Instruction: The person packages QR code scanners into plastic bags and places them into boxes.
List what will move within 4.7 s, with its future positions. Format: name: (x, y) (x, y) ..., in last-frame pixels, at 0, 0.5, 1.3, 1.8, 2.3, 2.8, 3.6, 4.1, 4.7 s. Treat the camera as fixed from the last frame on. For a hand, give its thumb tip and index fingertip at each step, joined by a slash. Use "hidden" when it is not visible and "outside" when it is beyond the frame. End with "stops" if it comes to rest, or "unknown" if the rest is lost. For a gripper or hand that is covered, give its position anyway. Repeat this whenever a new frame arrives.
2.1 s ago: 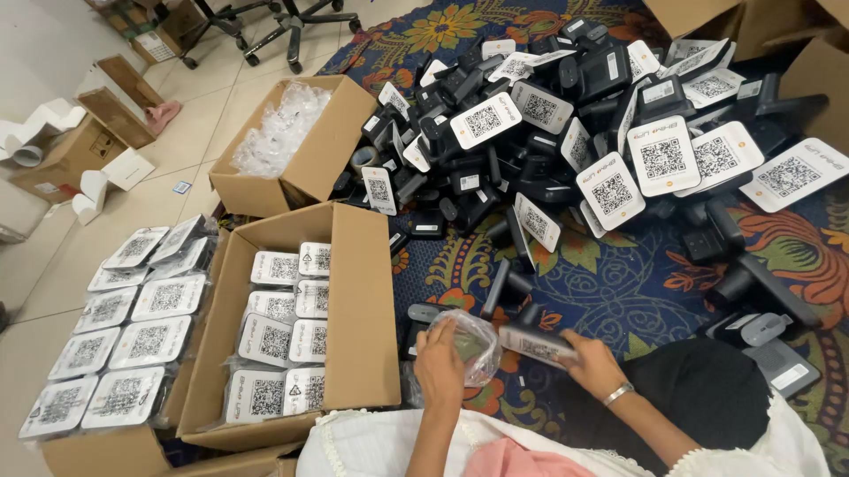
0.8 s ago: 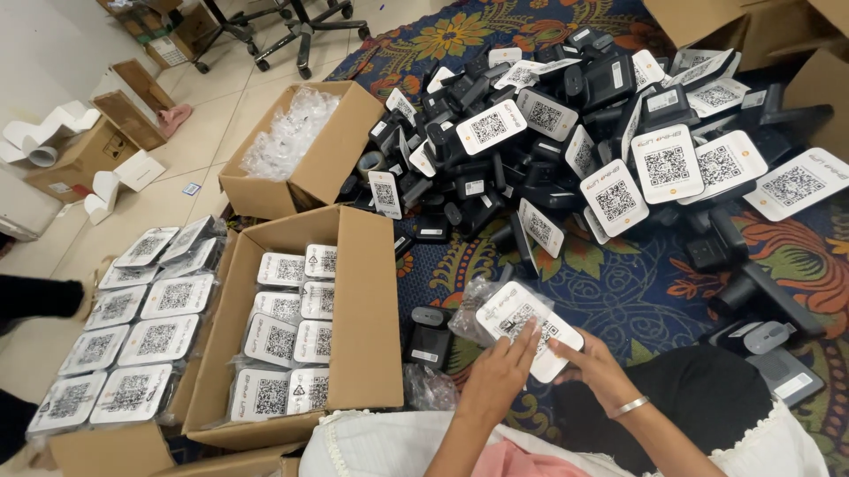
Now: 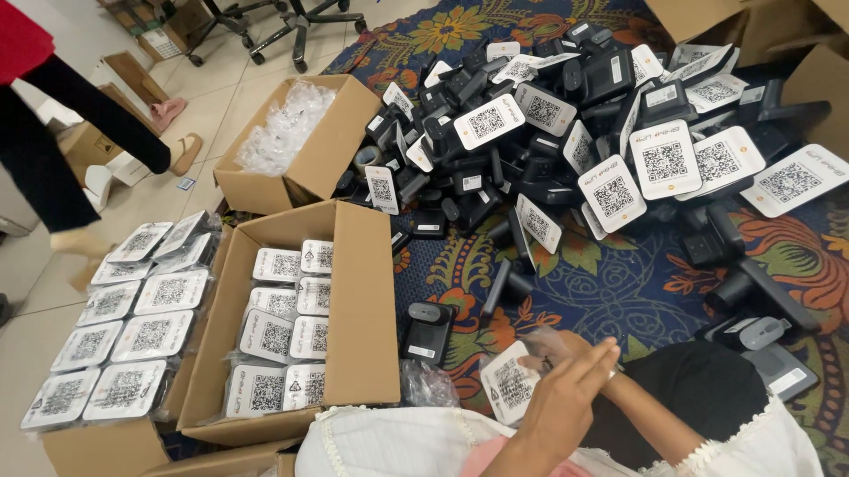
black QR code device with white face: (515, 382) (526, 373) (524, 371) (524, 371) (524, 371) (524, 373) (526, 360) (479, 309) (318, 280)
clear plastic bag: (528, 371) (526, 353) (522, 341) (520, 345) (521, 354) (522, 359) (526, 356) (479, 305) (319, 276)
left hand: (582, 392)/(614, 349) (499, 324)/(516, 306) (439, 298)/(427, 279) (481, 328)/(486, 322) (496, 319)/(503, 318) (491, 309)/(485, 309) (525, 345)/(507, 333) (458, 330)/(451, 318) (325, 297)/(301, 287)
right hand: (521, 350)/(524, 344) (527, 315)/(515, 313) (571, 275)/(571, 248) (552, 322)/(540, 313) (528, 319)/(518, 315) (523, 322)/(520, 315) (557, 333)/(550, 335) (483, 331)/(478, 322) (337, 283)/(344, 272)

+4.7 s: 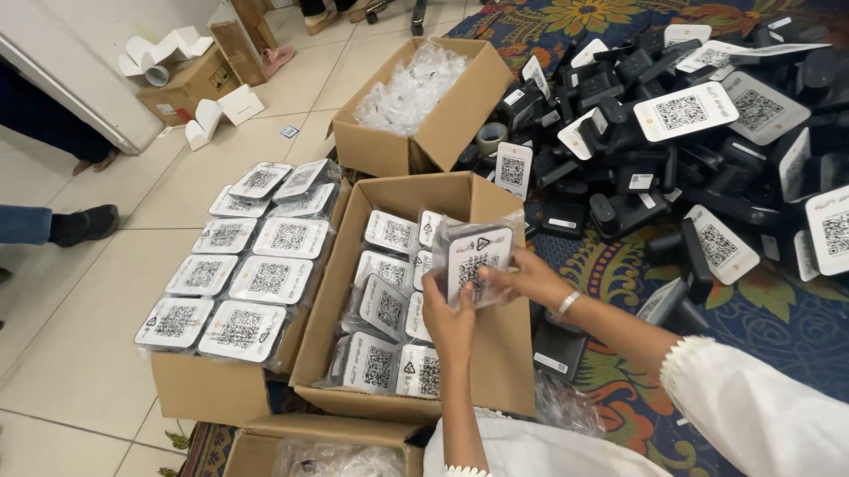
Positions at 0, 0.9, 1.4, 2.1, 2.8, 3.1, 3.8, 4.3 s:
black QR code device with white face: (478, 266) (385, 251) (389, 268) stops
clear plastic bag: (478, 261) (381, 251) (385, 268) stops
clear plastic bag: (568, 404) hidden hidden (545, 402) (628, 390) (670, 405) (673, 432) (731, 394)
left hand: (474, 285)/(447, 269) (390, 301)/(356, 278) (384, 298)/(354, 280) (502, 319)/(512, 292) (612, 365)/(601, 350) (632, 359)/(624, 355) (674, 351)/(687, 362) (716, 392)/(685, 371)
right hand: (485, 273)/(485, 261) (363, 228)/(386, 233) (369, 248)/(395, 236) (526, 375)/(524, 341) (664, 393)/(656, 394) (715, 401)/(710, 397) (669, 442)/(676, 424) (728, 408)/(713, 394)

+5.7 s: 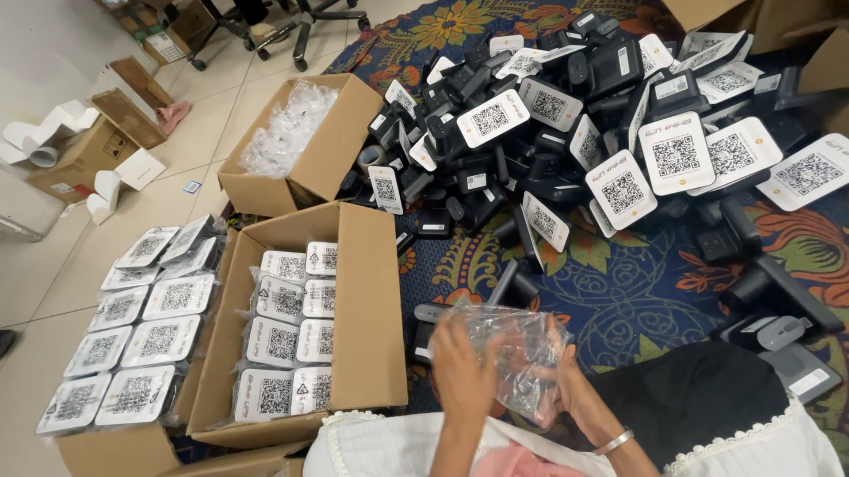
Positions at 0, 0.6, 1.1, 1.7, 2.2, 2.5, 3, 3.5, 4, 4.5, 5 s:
black QR code device with white face: (423, 333) (423, 333) (423, 333) (448, 348) (486, 343) (504, 345) (565, 329) (539, 337) (527, 349) (504, 342) (500, 394)
clear plastic bag: (511, 358) (426, 334) (413, 335) (433, 341) (440, 338) (431, 338) (461, 321) (481, 340) (481, 297) (501, 341) (498, 387)
left hand: (499, 337)/(459, 315) (386, 342)/(386, 330) (374, 343)/(372, 337) (394, 345)/(398, 327) (416, 353)/(390, 325) (400, 350)/(392, 318) (440, 308)/(450, 291) (474, 313)/(497, 290) (475, 316)/(498, 304) (546, 392)/(558, 366) (512, 365)/(518, 338)
right hand: (571, 343)/(551, 324) (543, 356)/(525, 359) (402, 354)/(429, 320) (450, 382)/(460, 349) (507, 381)/(506, 341) (526, 366)/(535, 344) (602, 342)/(578, 333) (575, 346)/(558, 329) (561, 351)/(549, 343) (542, 366)/(534, 358) (531, 370)/(526, 359)

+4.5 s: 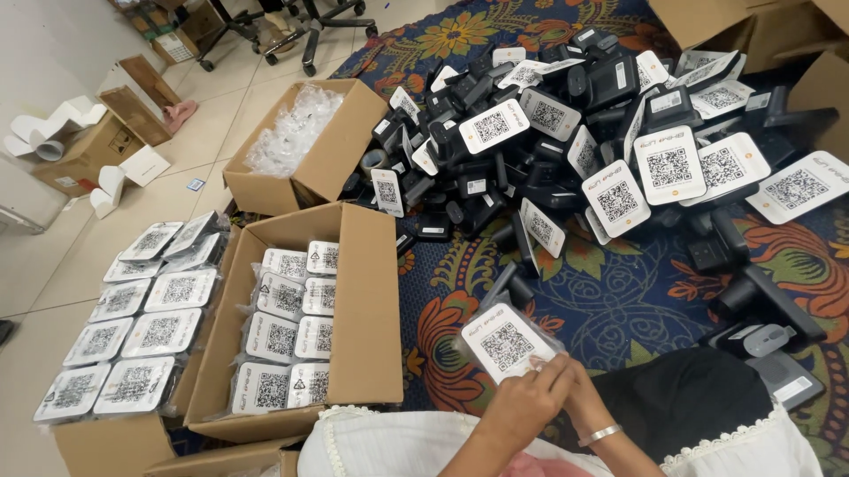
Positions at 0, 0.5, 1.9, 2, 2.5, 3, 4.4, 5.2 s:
black QR code device with white face: (508, 344) (503, 394) (517, 388) (517, 388) (517, 388) (517, 388) (529, 387) (488, 341)
clear plastic bag: (505, 343) (501, 389) (510, 361) (510, 361) (512, 366) (517, 374) (529, 383) (491, 340)
left hand: (549, 394)/(562, 368) (516, 366)/(523, 339) (431, 316)/(429, 295) (443, 341)/(428, 304) (479, 335)/(487, 331) (508, 330)/(515, 333) (546, 373)/(528, 342) (463, 333)/(461, 328)
right hand: (545, 370)/(537, 362) (534, 374)/(528, 363) (565, 285)/(564, 263) (566, 300)/(567, 272) (542, 337)/(529, 329) (524, 330)/(518, 329) (536, 341)/(530, 344) (504, 361)/(510, 345)

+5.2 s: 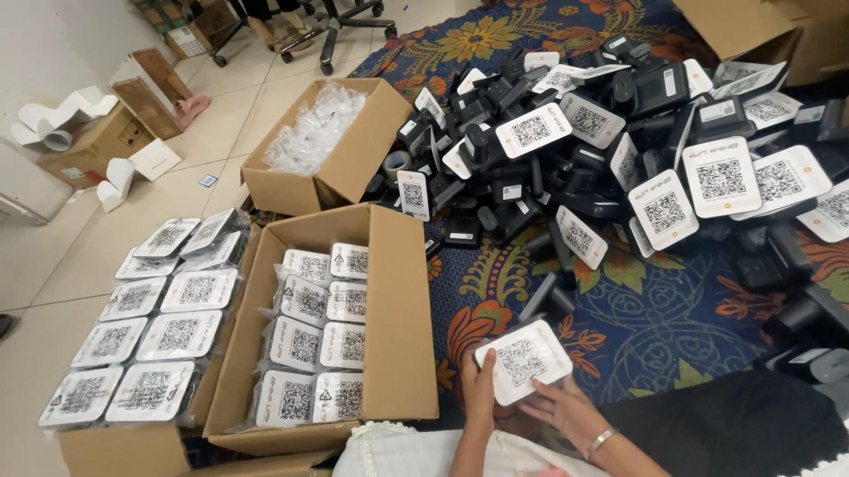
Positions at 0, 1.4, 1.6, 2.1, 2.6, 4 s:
black QR code device with white face: (523, 362) (309, 248) (301, 242) (305, 244) (310, 257) (310, 258)
clear plastic bag: (523, 360) (305, 249) (297, 243) (300, 246) (307, 255) (306, 256)
left hand: (490, 351)/(487, 346) (316, 261)/(295, 271) (315, 258)/(297, 267) (324, 262)/(292, 259) (302, 276)/(284, 248) outside
right hand: (536, 382)/(540, 365) (361, 301)/(363, 271) (362, 296)/(363, 277) (358, 292)/(356, 276) (359, 291)/(355, 277) outside

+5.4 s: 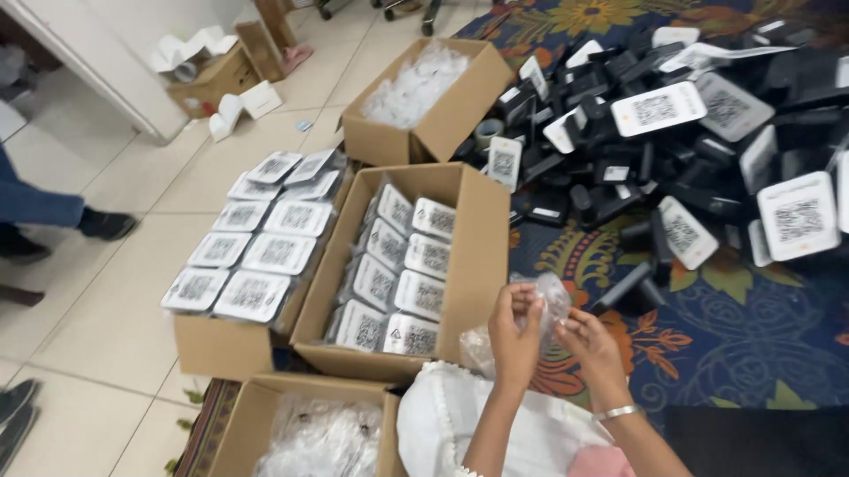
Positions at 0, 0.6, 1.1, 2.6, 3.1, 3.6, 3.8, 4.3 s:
clear plastic bag: (528, 318) (602, 357) (559, 335) (596, 328) (601, 325) (604, 335) (610, 336) (598, 358)
left hand: (535, 296)/(528, 288) (567, 320)/(585, 327) (532, 306)/(545, 308) (532, 306)/(532, 316) (544, 304)/(556, 307) (551, 312)/(555, 315) (551, 311)/(559, 313) (530, 310)/(534, 312)
right hand: (561, 330)/(565, 310) (623, 328)/(621, 321) (562, 351)/(585, 325) (659, 317)/(682, 304) (636, 330)/(653, 319) (646, 333)/(663, 334) (667, 329)/(680, 338) (644, 348)/(618, 340)

